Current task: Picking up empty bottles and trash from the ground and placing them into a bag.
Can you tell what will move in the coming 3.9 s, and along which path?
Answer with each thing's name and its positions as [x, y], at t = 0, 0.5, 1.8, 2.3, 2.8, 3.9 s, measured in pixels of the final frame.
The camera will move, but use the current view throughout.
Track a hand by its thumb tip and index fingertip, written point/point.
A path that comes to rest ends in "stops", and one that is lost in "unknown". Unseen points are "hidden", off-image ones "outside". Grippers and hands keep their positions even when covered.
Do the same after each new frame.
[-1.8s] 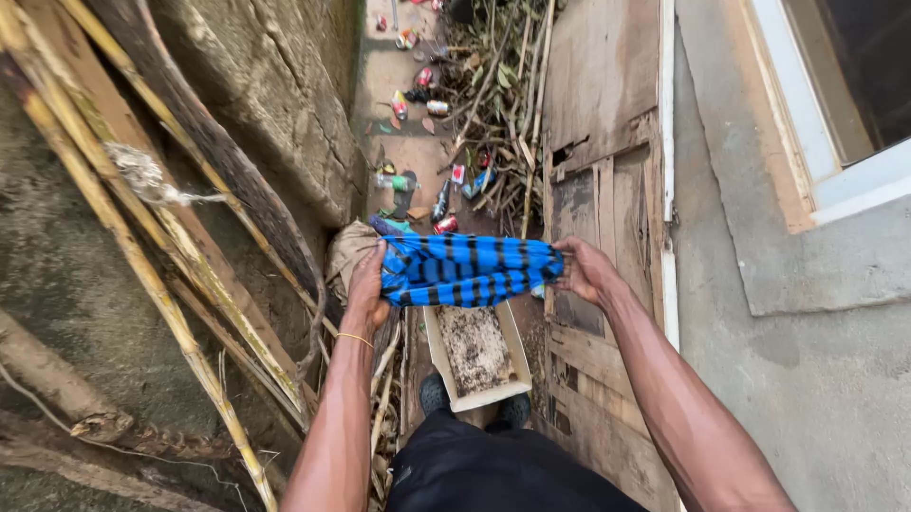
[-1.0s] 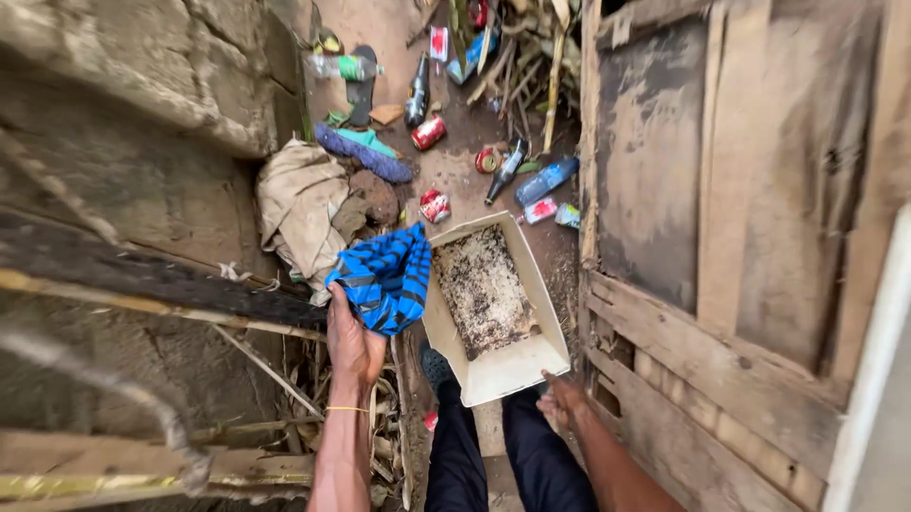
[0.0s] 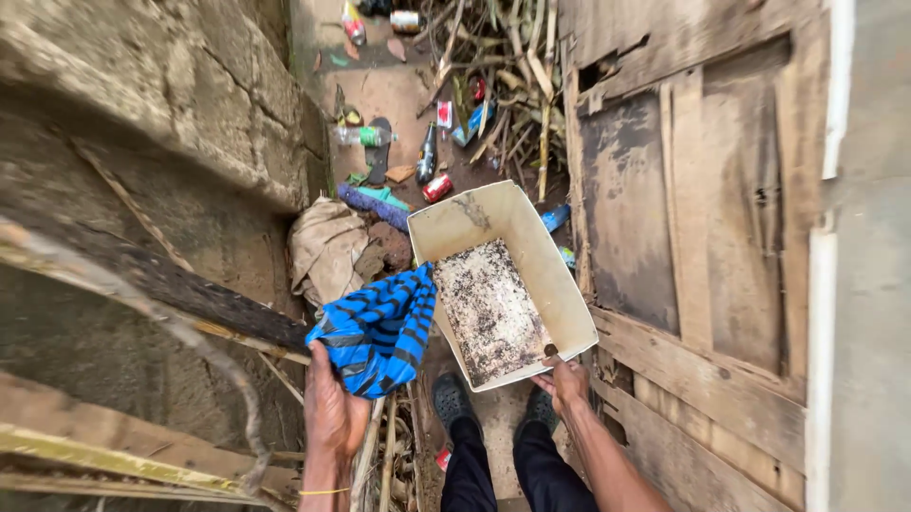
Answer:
blue and black striped plastic bag: [376, 334] [369, 391] outside outside outside outside
dirty cream plastic tub: [498, 287] [572, 310] outside outside outside outside
left hand: [310, 344]/[345, 316] [276, 387]/[337, 359] outside outside outside outside
right hand: [546, 360]/[545, 358] [662, 458]/[654, 447] outside outside outside outside

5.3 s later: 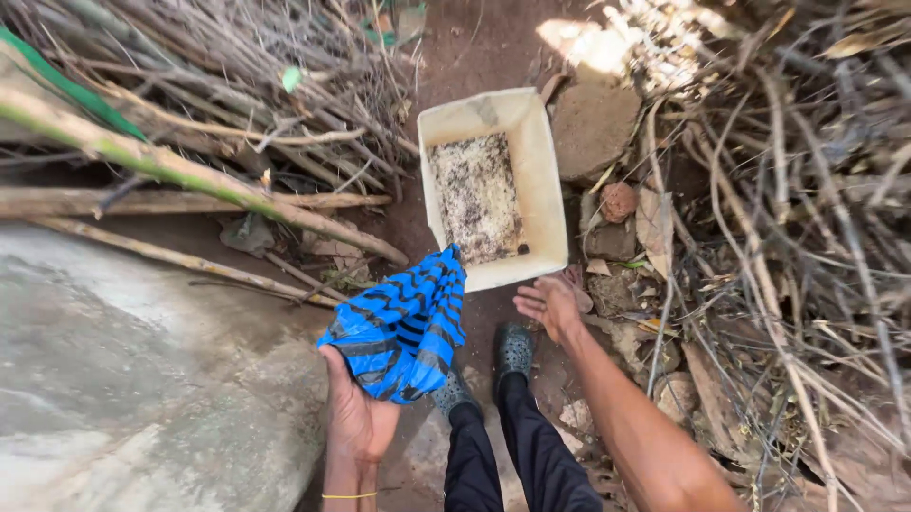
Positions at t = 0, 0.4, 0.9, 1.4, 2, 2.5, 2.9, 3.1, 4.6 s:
blue and black striped plastic bag: [401, 329] [409, 406] outside outside outside outside outside outside outside
left hand: [321, 348]/[370, 310] [200, 486]/[352, 373] unknown
right hand: [543, 283]/[535, 279] [641, 365]/[620, 346] [797, 462]/[735, 430] outside outside outside outside outside outside

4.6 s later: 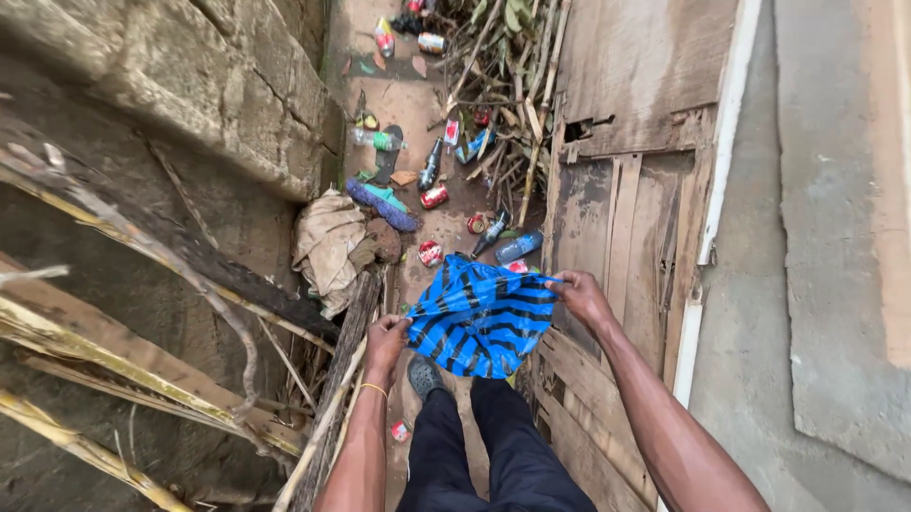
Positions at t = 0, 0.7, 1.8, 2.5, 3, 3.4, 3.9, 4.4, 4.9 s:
blue and black striped plastic bag: [480, 316] [454, 311] [433, 299] stops
small clear bottle with red Big Ben label: [515, 266] [515, 266] [515, 266] [515, 266] [515, 266] [515, 266] [505, 283] [486, 293] [451, 310]
left hand: [410, 319]/[410, 325] [419, 314]/[417, 319] [419, 293]/[408, 288] unknown
right hand: [547, 284]/[546, 289] [488, 291]/[491, 297] [449, 260]/[457, 254] unknown

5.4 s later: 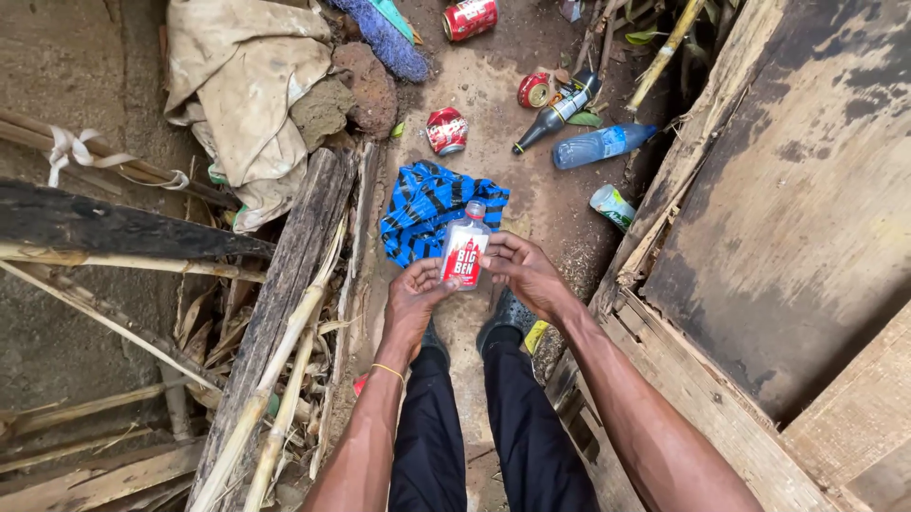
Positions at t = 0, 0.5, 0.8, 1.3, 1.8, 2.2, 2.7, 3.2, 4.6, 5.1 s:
small clear bottle with red Big Ben label: [464, 252] [436, 268] [432, 266] [469, 273] [456, 219] stops
blue plastic water bottle: [601, 145] [601, 145] [601, 145] [601, 145] [601, 145] [601, 145] [623, 156] [614, 185] [469, 298] [475, 322]
left hand: [458, 284]/[449, 264] [440, 267]/[447, 260] [430, 265]/[440, 257] [441, 289]/[425, 277] [441, 287]/[428, 271] [520, 270]/[509, 252] [546, 232]/[541, 218] [517, 264]/[513, 254] [485, 324]/[462, 271] [488, 345]/[469, 318]
right hand: [485, 262]/[481, 244] [463, 299]/[462, 276] [472, 289]/[477, 272] [479, 287]/[483, 293] [483, 265]/[479, 274] [602, 249]/[602, 250] [593, 153]/[599, 165] [577, 219]/[598, 208] [504, 347]/[519, 284] [487, 386]/[497, 345]

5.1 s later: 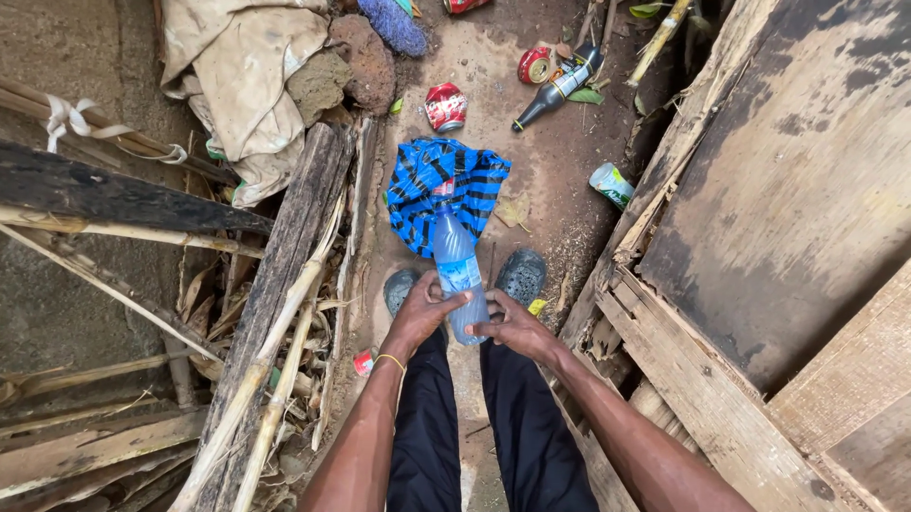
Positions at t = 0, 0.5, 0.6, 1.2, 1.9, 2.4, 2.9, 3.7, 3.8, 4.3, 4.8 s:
blue and black striped plastic bag: [444, 192] [444, 192] [444, 192] [444, 192] [444, 192] [444, 192] [444, 192] [444, 192] [444, 192] [462, 210] [457, 207]
blue plastic water bottle: [457, 273] [461, 224] [459, 219] stops
green and white Nutri-Milk bottle: [612, 185] [612, 185] [612, 185] [612, 185] [612, 185] [635, 202] [584, 156] [574, 223] [574, 229] [564, 232] [530, 261]
left hand: [469, 295]/[454, 274] [452, 264]/[430, 246] [454, 261]/[431, 243] [448, 273]/[427, 254] [521, 244]/[507, 214] [539, 216]/[531, 190] [516, 225]/[504, 199] [487, 276]/[485, 262] [476, 280]/[473, 267] [470, 231]/[457, 211] [432, 213]/[428, 201]
right hand: [467, 330]/[479, 298] [455, 242]/[466, 261] [452, 228]/[464, 249] [463, 234]/[472, 226] [579, 238]/[594, 220] [610, 182]/[609, 157] [605, 164]/[604, 117] [644, 262]/[619, 255] [643, 266]/[620, 259] [621, 264]/[602, 257] [572, 282]/[570, 281]

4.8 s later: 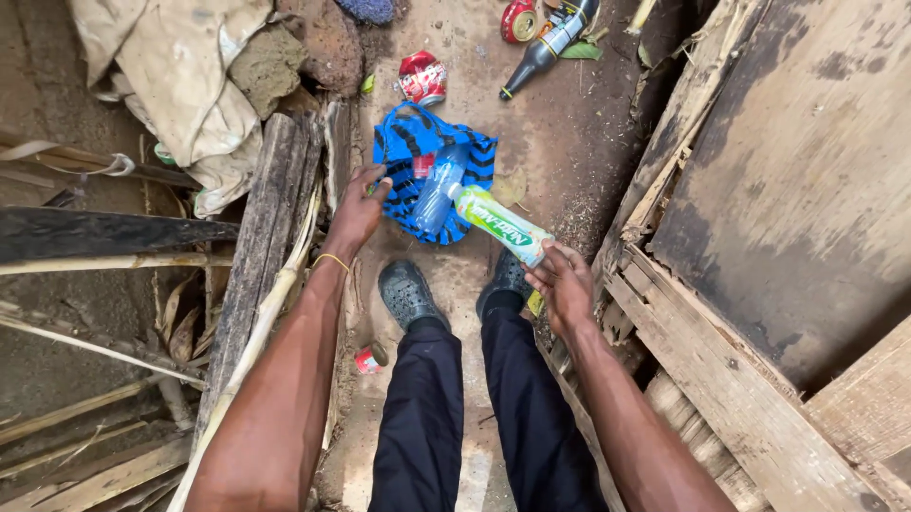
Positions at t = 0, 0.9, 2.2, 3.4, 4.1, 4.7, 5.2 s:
blue and black striped plastic bag: [433, 171] [433, 171] [415, 194] [437, 207] [430, 230] [417, 230] [367, 207]
blue plastic water bottle: [438, 191] [438, 191] [431, 199] [452, 199] [455, 209] [441, 218] [386, 188]
green and white Nutri-Milk bottle: [501, 225] [393, 187] [390, 214] [430, 230] [424, 241] [406, 242] [383, 223]
left hand: [390, 181]/[388, 168] [366, 184]/[369, 173] [366, 263]/[362, 246] [391, 249]/[386, 250] [372, 283]/[371, 279] [360, 281]/[356, 282] [354, 277]/[360, 292]
right hand: [549, 244]/[549, 243] [456, 242]/[462, 249] [493, 187]/[487, 191] [510, 184]/[517, 176] [508, 189]/[511, 190] [490, 191]/[498, 193] [389, 149]/[389, 138]

